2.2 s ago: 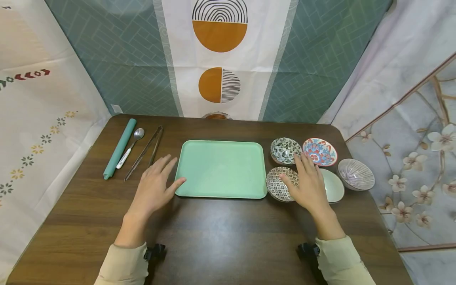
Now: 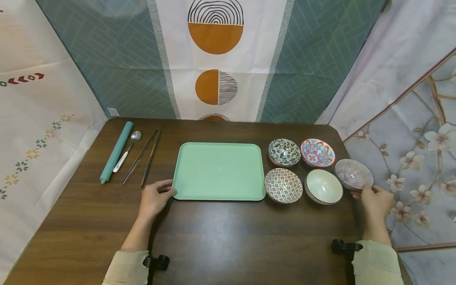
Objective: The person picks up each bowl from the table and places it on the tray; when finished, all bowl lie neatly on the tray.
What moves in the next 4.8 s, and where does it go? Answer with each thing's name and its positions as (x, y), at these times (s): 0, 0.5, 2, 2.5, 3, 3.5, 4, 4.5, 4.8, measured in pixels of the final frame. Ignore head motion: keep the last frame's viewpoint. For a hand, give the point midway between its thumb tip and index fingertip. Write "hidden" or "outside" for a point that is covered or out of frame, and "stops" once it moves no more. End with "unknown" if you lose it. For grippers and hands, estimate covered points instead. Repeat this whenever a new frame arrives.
purple striped bowl: (353, 175) hidden (244, 142) (218, 145) (200, 148) (190, 143) stops

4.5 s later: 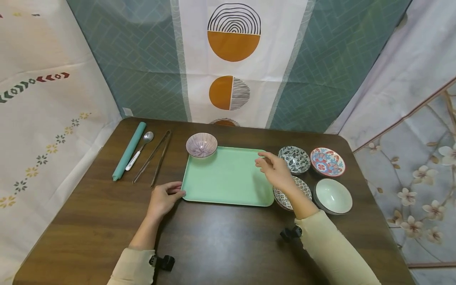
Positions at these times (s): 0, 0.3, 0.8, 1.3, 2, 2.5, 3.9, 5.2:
cream bowl with brown rim: (333, 196) (333, 196) (333, 196) (333, 196) (333, 196) (332, 196) (274, 168) (210, 180)
right hand: (255, 156) (272, 159) (301, 167) (332, 175) (345, 185) (347, 193) (285, 164) (220, 177)

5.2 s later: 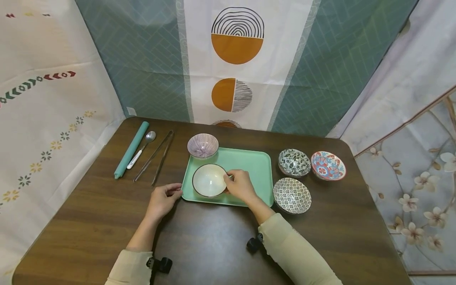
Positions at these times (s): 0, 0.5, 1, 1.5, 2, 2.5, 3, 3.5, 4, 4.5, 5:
cream bowl with brown rim: (210, 180) (197, 181) stops
red and blue floral bowl: (328, 166) (328, 166) (328, 166) (328, 166) (328, 166) (328, 166) (328, 166) (328, 166) (328, 165) (330, 155) (300, 145)
right hand: (220, 178) (209, 177) (213, 176) (250, 162) (290, 156) (322, 167) (333, 175) (338, 174) (337, 173) (339, 162) (310, 151)

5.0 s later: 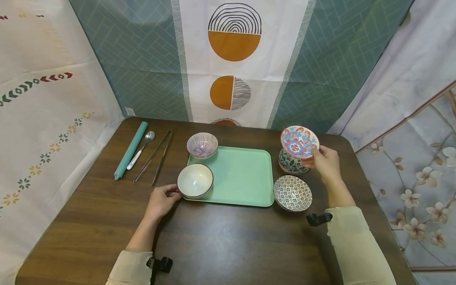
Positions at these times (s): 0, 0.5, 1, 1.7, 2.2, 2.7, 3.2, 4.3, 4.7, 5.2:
red and blue floral bowl: (300, 142) (265, 145) (242, 158) (228, 165) stops
dark green leaf-patterned bowl: (294, 162) (294, 162) (294, 162) (294, 162) (294, 162) (294, 162) (294, 161) (276, 147) (263, 153) (260, 154)
right hand: (310, 148) (275, 148) (252, 156) (244, 160) (277, 144) (305, 148) (308, 160) (287, 148) (274, 154) (274, 150)

